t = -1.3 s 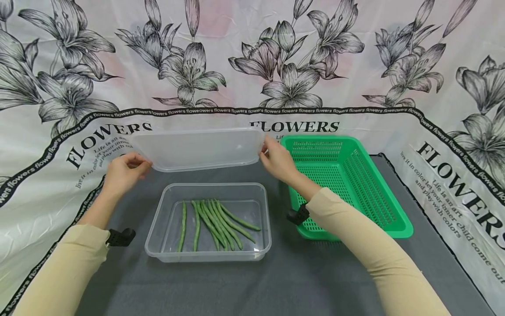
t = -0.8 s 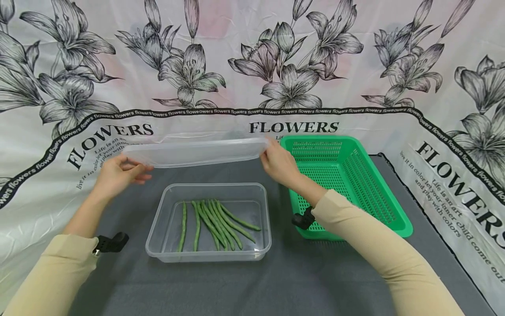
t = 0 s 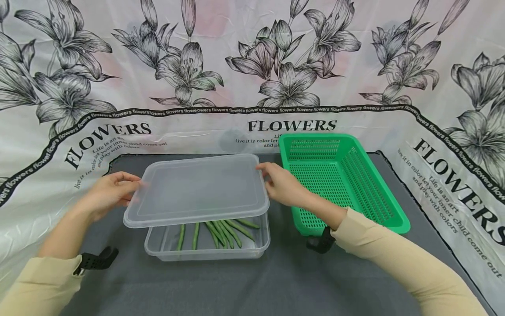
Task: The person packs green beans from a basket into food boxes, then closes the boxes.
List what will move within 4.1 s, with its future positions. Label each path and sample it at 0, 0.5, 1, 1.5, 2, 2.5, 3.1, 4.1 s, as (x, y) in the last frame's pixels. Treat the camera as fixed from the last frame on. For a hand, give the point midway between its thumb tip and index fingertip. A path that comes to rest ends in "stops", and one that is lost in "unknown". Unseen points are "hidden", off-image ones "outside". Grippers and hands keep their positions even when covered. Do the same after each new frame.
translucent plastic lid: (200, 189) (205, 207) (208, 213) stops
left hand: (148, 183) (157, 196) (162, 203) (163, 205) (164, 205) (165, 205) (177, 195) (181, 201)
right hand: (264, 174) (265, 187) (267, 195) (267, 197) (267, 199) (266, 198) (254, 195) (251, 199)

